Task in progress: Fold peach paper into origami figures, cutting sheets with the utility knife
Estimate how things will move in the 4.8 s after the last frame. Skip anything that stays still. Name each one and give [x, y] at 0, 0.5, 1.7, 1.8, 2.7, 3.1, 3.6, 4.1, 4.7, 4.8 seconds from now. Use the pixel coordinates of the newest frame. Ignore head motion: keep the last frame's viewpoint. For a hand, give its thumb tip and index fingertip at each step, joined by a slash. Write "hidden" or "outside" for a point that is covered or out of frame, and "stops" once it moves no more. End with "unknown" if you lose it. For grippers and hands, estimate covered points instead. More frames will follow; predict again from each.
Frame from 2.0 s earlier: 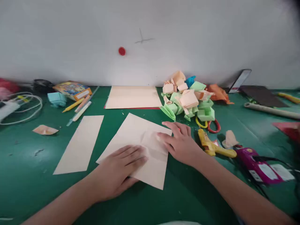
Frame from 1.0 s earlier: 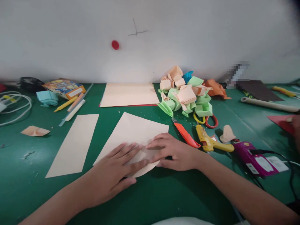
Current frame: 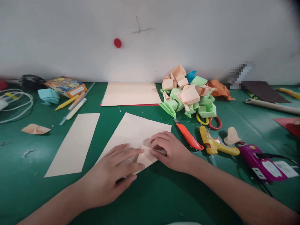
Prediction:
left hand: [131, 171]/[143, 169] [131, 170]/[146, 166] [133, 172]/[144, 171] [133, 173]/[141, 173] [135, 178]/[138, 177] [132, 177]/[137, 178] [130, 179]/[137, 178] stops
right hand: [152, 152]/[153, 151] [153, 156]/[144, 149] [151, 158]/[142, 150] [152, 158]/[142, 150] [152, 159]/[142, 149] [152, 159]/[142, 149] [155, 177]/[141, 171] [164, 163]/[155, 165] [172, 156]/[168, 161] [173, 153]/[169, 158]

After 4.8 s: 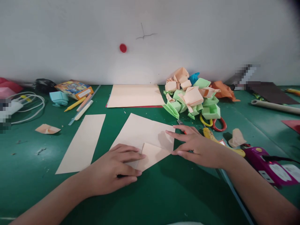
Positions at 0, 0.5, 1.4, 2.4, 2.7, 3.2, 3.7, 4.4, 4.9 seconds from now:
square peach paper sheet: [142, 141] [142, 141] [143, 141] [140, 139] [141, 139] [141, 138] [138, 140] [141, 141] [147, 145]
left hand: [134, 177]/[142, 177] [135, 176]/[142, 176] [134, 174]/[142, 175] [132, 168]/[140, 169] [126, 171]/[134, 176] [127, 156]/[130, 158] [133, 166]/[142, 161] [133, 166]/[140, 161] [135, 171]/[143, 166]
right hand: [177, 153]/[172, 158] [166, 170]/[154, 165] [181, 152]/[174, 156] [177, 159]/[162, 162] [176, 160]/[163, 163] [178, 159]/[165, 144] [170, 173]/[157, 154] [173, 171]/[156, 157] [168, 170]/[164, 171]

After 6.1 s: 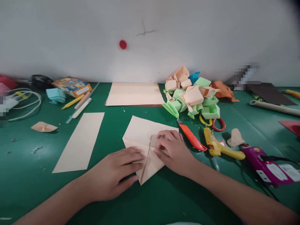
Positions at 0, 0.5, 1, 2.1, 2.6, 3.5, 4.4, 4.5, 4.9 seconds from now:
left hand: [136, 174]/[146, 168] [135, 184]/[148, 177] [132, 194]/[150, 186] [133, 188]/[148, 186] [133, 187]/[148, 186] [131, 186]/[147, 185] [134, 187]/[147, 186] [134, 186]/[147, 186] [131, 186]/[147, 186]
right hand: [155, 150]/[161, 152] [155, 149]/[161, 151] [155, 149]/[161, 151] [162, 179]/[152, 179] [164, 181]/[152, 180] [183, 158]/[178, 163] [166, 182]/[150, 183] [167, 180]/[151, 181] [182, 163]/[171, 169]

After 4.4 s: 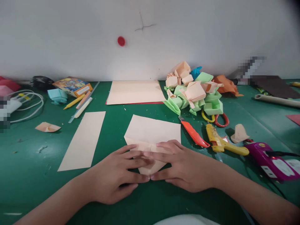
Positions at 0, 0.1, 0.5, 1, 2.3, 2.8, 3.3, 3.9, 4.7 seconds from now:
square peach paper sheet: [151, 143] [152, 143] [151, 143] [151, 144] [153, 145] [150, 143] [149, 147] [150, 151] [154, 152]
left hand: [137, 184]/[149, 182] [137, 183]/[150, 182] [134, 183]/[149, 183] [133, 182]/[149, 181] [131, 170]/[137, 171] [120, 155]/[131, 157] [128, 153]/[136, 146] [129, 159]/[137, 150] [136, 169]/[144, 159]
right hand: [168, 179]/[152, 180] [169, 176]/[153, 178] [184, 160]/[173, 165] [190, 151]/[181, 159] [188, 146]/[174, 138] [188, 157]/[171, 146] [177, 189]/[171, 161] [172, 200]/[171, 177] [163, 158]/[164, 161]

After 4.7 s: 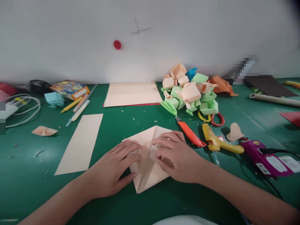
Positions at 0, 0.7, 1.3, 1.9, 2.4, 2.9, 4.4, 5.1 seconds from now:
left hand: [133, 171]/[142, 161] [144, 187]/[149, 157] [144, 189]/[147, 160] [143, 185]/[146, 162] [144, 193]/[146, 160] [143, 192]/[146, 159] [143, 189]/[153, 159] [142, 189]/[153, 159]
right hand: [160, 159]/[161, 162] [154, 151]/[155, 154] [158, 171]/[151, 172] [163, 197]/[153, 180] [166, 195]/[151, 179] [166, 191]/[152, 179] [167, 206]/[148, 189] [163, 197]/[152, 188]

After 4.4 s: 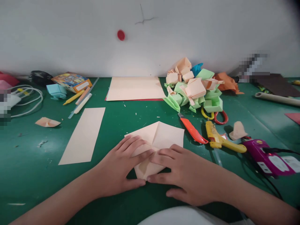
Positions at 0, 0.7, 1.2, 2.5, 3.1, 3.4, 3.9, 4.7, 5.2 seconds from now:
square peach paper sheet: [153, 148] [153, 148] [153, 149] [153, 148] [153, 149] [153, 149] [152, 149] [153, 149] [155, 158]
left hand: [144, 181]/[154, 152] [143, 181]/[154, 153] [143, 181]/[152, 153] [143, 182]/[153, 152] [142, 181]/[153, 152] [143, 181]/[153, 152] [142, 181]/[153, 152] [142, 182]/[153, 153] [140, 195]/[156, 163]
right hand: [167, 197]/[149, 181] [164, 189]/[152, 180] [168, 179]/[160, 180] [174, 191]/[159, 171] [171, 170]/[170, 173] [177, 163]/[179, 168] [171, 179]/[160, 174] [182, 155]/[186, 166] [163, 159]/[153, 144]

